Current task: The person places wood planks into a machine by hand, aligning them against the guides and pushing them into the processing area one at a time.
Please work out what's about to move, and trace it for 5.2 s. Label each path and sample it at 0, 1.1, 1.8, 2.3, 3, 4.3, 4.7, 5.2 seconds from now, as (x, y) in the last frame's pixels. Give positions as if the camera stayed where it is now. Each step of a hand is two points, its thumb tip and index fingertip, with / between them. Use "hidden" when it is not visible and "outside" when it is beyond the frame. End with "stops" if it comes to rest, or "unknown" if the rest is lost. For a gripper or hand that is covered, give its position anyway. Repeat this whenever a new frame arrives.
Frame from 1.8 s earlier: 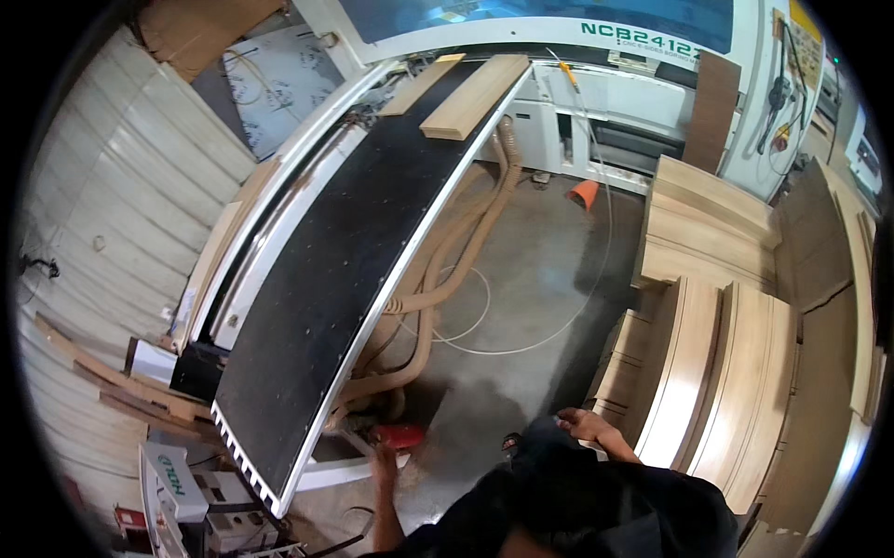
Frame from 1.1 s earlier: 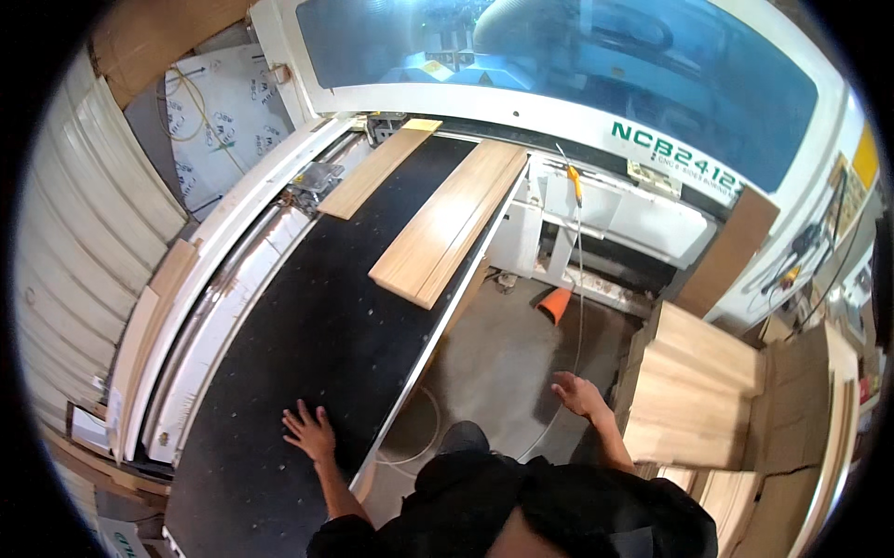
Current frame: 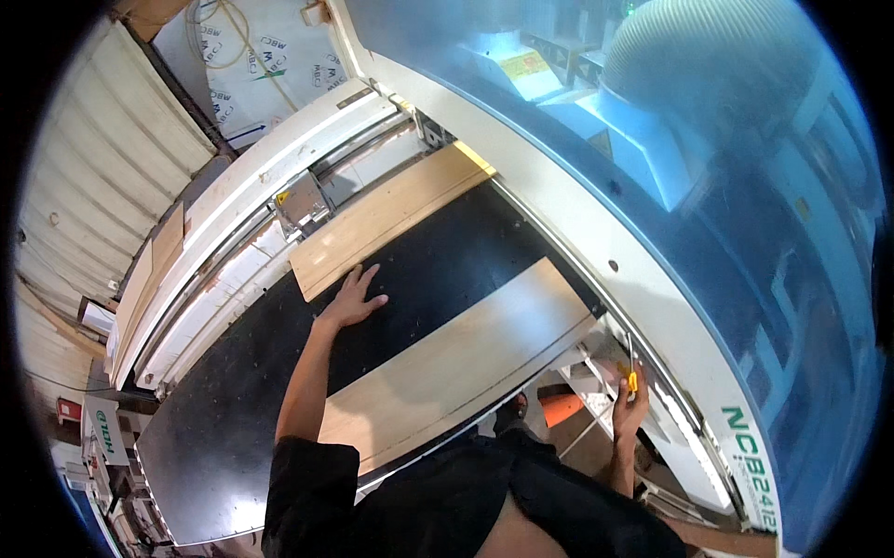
grooved light wood plank: (391, 211) (335, 293) (260, 356) (229, 411) (234, 450) stops
grooved light wood plank: (461, 365) (461, 365) (461, 365) (428, 385) (400, 281) (387, 212) stops
yellow air blow gun: (631, 381) (648, 364) (641, 398) stops
left hand: (386, 299)/(376, 265) (298, 328)/(287, 310) (345, 320)/(320, 292) (293, 412)/(270, 374) (307, 400)/(286, 374) (335, 287)/(323, 273) (339, 286)/(312, 272) unknown
right hand: (623, 377)/(636, 361) (639, 363)/(651, 353) (523, 388)/(535, 355) (485, 405)/(475, 368) (449, 298)/(447, 265) (458, 200)/(454, 176) (431, 220)/(463, 182) unknown

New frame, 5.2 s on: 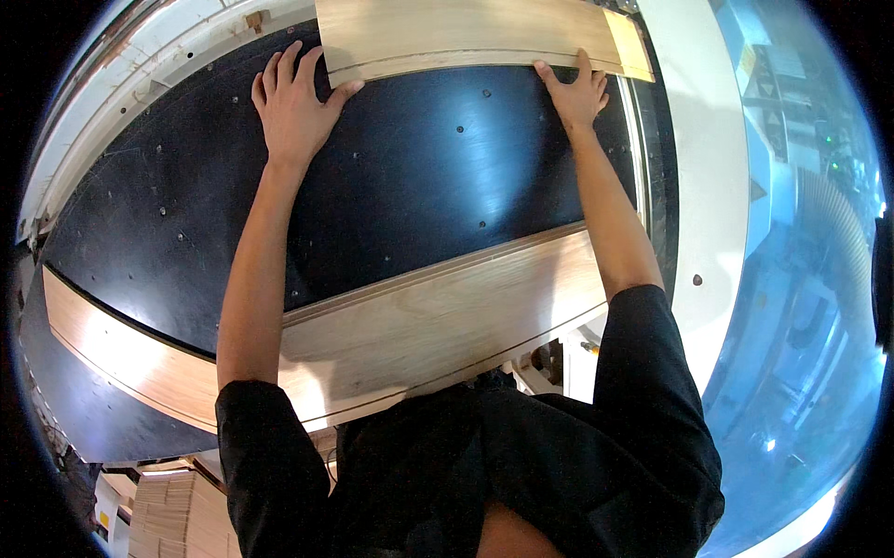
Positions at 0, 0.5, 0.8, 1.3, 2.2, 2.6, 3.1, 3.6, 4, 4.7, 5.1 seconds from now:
grooved light wood plank: (134, 357) (134, 357) (134, 357) (134, 357) (134, 357) (134, 357) (134, 391) (137, 395) (175, 480) stops
grooved light wood plank: (490, 23) (482, 21) (482, 23) (495, 23) (710, 144) stops
yellow air blow gun: (602, 351) (602, 351) (602, 351) (602, 351) (602, 351) (600, 335) (584, 296) (506, 340) (488, 343) (575, 374) (550, 358)

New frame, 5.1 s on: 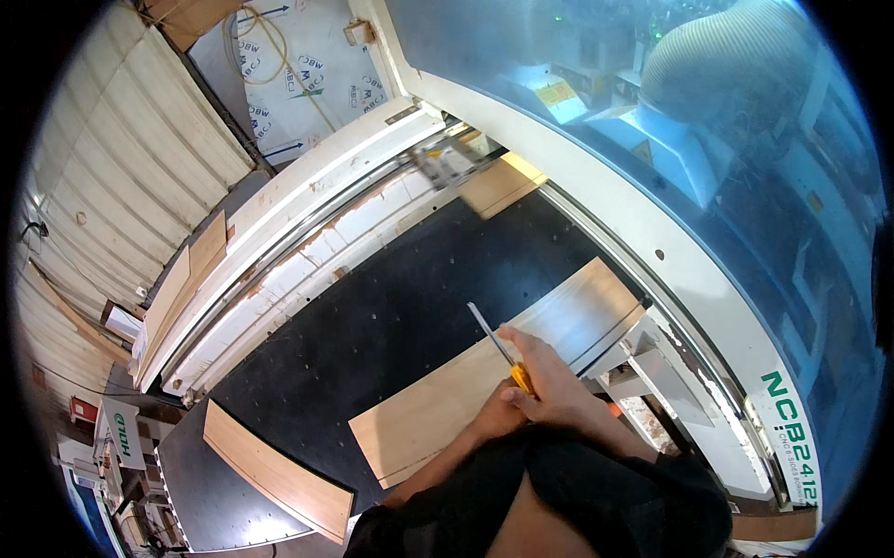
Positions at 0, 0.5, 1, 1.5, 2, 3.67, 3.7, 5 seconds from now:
yellow air blow gun: (521, 377) (557, 413) (556, 416) stops
left hand: (544, 402)/(542, 381) (561, 430)/(564, 408) (559, 434)/(564, 413) (559, 435)/(566, 405) stops
right hand: (500, 388)/(505, 337) (488, 351)/(484, 338) (474, 368)/(502, 361) (473, 367)/(505, 369) (470, 382)/(480, 372) (475, 379)/(496, 378) (476, 379)/(496, 378) (518, 357)/(521, 365)

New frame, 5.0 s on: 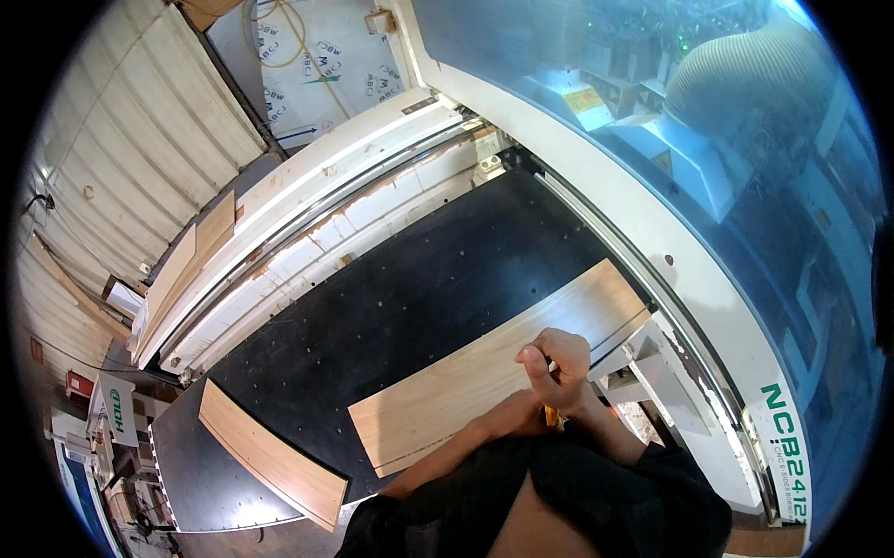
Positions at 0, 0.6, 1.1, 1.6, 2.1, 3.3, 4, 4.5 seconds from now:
yellow air blow gun: (550, 414) (544, 377) (538, 349) (665, 396) (662, 421) (620, 405) (664, 402) (660, 411)
left hand: (555, 427)/(562, 404) (565, 396)/(564, 370) (557, 384)/(551, 354) (546, 427)/(570, 403) (547, 429)/(572, 419) (517, 432)/(569, 415) (532, 432)/(565, 419) (530, 421)/(563, 423)
right hand: (526, 349)/(527, 359) (524, 349)/(523, 321) (524, 363)/(520, 352) (658, 400)/(653, 403) (656, 424)/(663, 429) (616, 415)/(617, 417) (657, 408)/(667, 410) (652, 416)/(662, 419)

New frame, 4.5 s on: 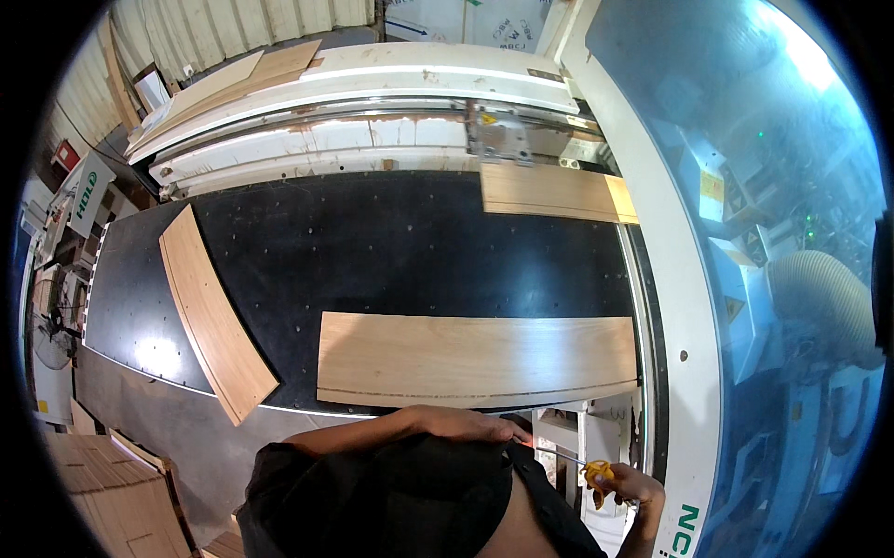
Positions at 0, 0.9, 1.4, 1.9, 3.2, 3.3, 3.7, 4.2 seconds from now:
grooved light wood plank: (562, 193) (562, 193) (529, 189) (503, 209) (417, 233) (414, 234) (382, 271) (297, 279)
yellow air blow gun: (598, 474) (604, 369) (651, 373) (654, 418) hidden hidden hidden hidden
left hand: (512, 429)/(526, 442) (534, 356)/(541, 348) (514, 217)/(512, 191) (465, 237)/(467, 213) (336, 274)/(316, 254) (332, 268)/(314, 254) (272, 289)/(261, 289) (289, 304)/(252, 290)
right hand: (591, 475)/(594, 482) (597, 371)/(592, 375) (645, 376)/(636, 389) (643, 417)/(647, 417) (560, 262)/(581, 252) (567, 257)/(583, 248) (566, 260)/(570, 265) (452, 271)/(453, 269)

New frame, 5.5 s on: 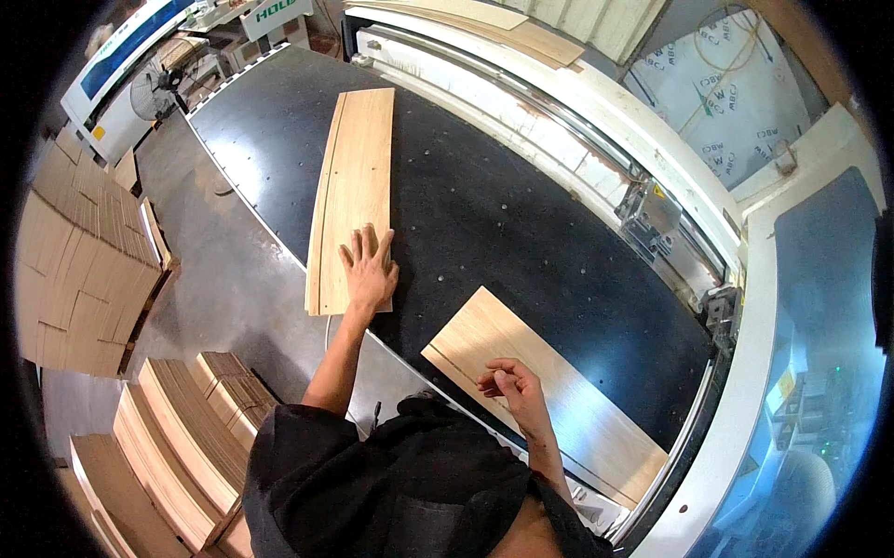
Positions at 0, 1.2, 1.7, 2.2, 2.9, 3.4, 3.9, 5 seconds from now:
grooved light wood plank: (352, 195) (378, 185) stops
grooved light wood plank: (548, 396) (576, 416) (605, 385) (656, 315) (667, 308) stops
left hand: (393, 265)/(389, 230) (443, 259)/(438, 231) (549, 275)/(560, 253) (559, 270)/(574, 253) (594, 275)/(607, 259) (601, 280)/(602, 247) (602, 279)/(603, 246) (602, 269)/(603, 247)
right hand: (498, 371)/(487, 367) (556, 452)/(578, 434) (594, 415)/(615, 399) (642, 350)/(661, 341) (668, 351)/(680, 344) (663, 339)/(686, 350) (664, 339)/(686, 349) (669, 335)/(695, 347)

